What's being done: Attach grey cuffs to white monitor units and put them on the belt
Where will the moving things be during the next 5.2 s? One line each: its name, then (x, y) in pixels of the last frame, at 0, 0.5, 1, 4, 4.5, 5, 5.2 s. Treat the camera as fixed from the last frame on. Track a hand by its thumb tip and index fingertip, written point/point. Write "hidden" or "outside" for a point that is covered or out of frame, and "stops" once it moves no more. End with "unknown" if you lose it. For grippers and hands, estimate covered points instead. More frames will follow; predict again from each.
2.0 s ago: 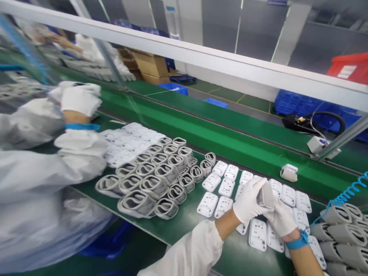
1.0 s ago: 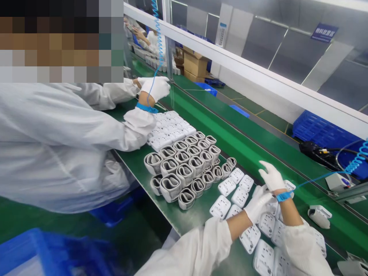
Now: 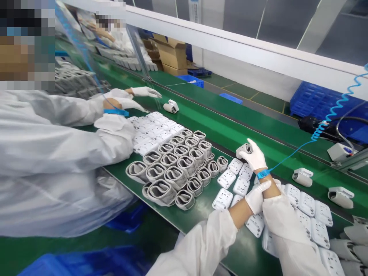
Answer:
grey rolled cuff: (244, 150) (251, 162) (245, 165) (255, 166) (264, 162) (269, 164) (270, 164)
left hand: (270, 178)/(276, 179) (281, 197)/(281, 194) (279, 199)/(280, 198) (282, 206)/(281, 201) (287, 197)/(291, 196) (254, 170)/(246, 156) (244, 167)/(241, 157)
right hand: (240, 153)/(246, 139) (253, 160)/(256, 155) (248, 161)/(249, 159) (251, 168)/(254, 157) (266, 157)/(266, 155) unknown

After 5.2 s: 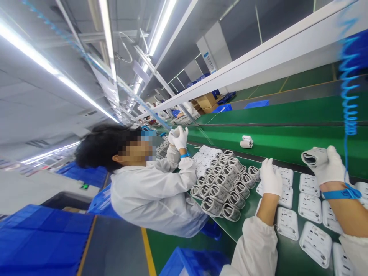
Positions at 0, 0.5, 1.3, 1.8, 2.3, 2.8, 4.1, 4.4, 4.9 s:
grey rolled cuff: (312, 158) (305, 158) (303, 160) (303, 160) (292, 164) (284, 165) (280, 168) (283, 168) (282, 162)
white monitor unit: (270, 171) (270, 171) (273, 170) (276, 165) (272, 164) (269, 162) (271, 165) (273, 165) hidden
left hand: (279, 169)/(272, 158) (275, 174)/(264, 162) (280, 177)/(264, 161) (276, 167)/(273, 159) (265, 159)/(269, 155) (259, 156)/(261, 147) (260, 161)/(271, 152) (268, 165)/(273, 152) unknown
right hand: (324, 146)/(321, 149) (311, 147)/(313, 146) (305, 149)/(307, 148) (310, 146)/(303, 149) (294, 157)/(294, 152) (281, 160)/(281, 157) (278, 162)/(277, 159) (278, 164)/(277, 160) (280, 162)/(281, 153)

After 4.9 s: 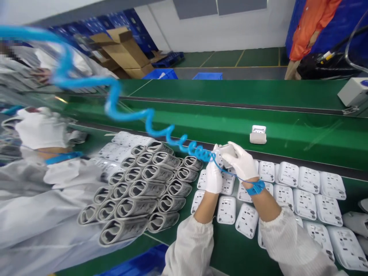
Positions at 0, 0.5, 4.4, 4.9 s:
grey rolled cuff: (226, 154) hidden (225, 165) (220, 164)
right hand: (224, 155)/(226, 143) (229, 159)/(223, 149) (231, 159)/(225, 151) (228, 158)/(223, 144)

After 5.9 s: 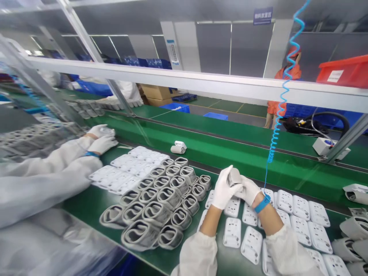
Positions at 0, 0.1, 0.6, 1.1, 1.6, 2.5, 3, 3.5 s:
grey rolled cuff: (235, 177) (235, 176) (260, 173) (277, 178) stops
white monitor unit: (230, 179) (230, 178) (261, 167) (278, 170) stops
left hand: (240, 184)/(232, 166) (241, 184)/(231, 165) (244, 185)/(246, 175) (190, 251)/(190, 235) (188, 240)/(184, 229) (193, 228)/(187, 214) unknown
right hand: (236, 181)/(233, 176) (240, 177)/(238, 172) (262, 167)/(261, 163) (216, 229)/(211, 215) (217, 227)/(211, 218) (218, 226)/(208, 222) (233, 246)/(226, 236) (205, 234)/(205, 221)

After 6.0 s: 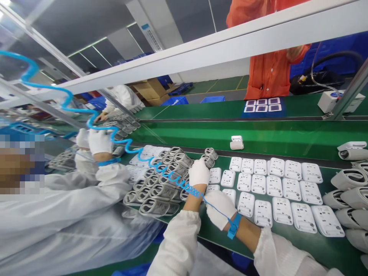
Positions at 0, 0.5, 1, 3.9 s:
grey rolled cuff: (211, 154) (212, 154) (211, 157) (227, 166)
white monitor unit: (215, 176) (215, 176) (215, 176) (236, 159)
left hand: (202, 167)/(204, 161) (210, 158)/(206, 151) (209, 160)/(209, 153) (235, 175)/(241, 154)

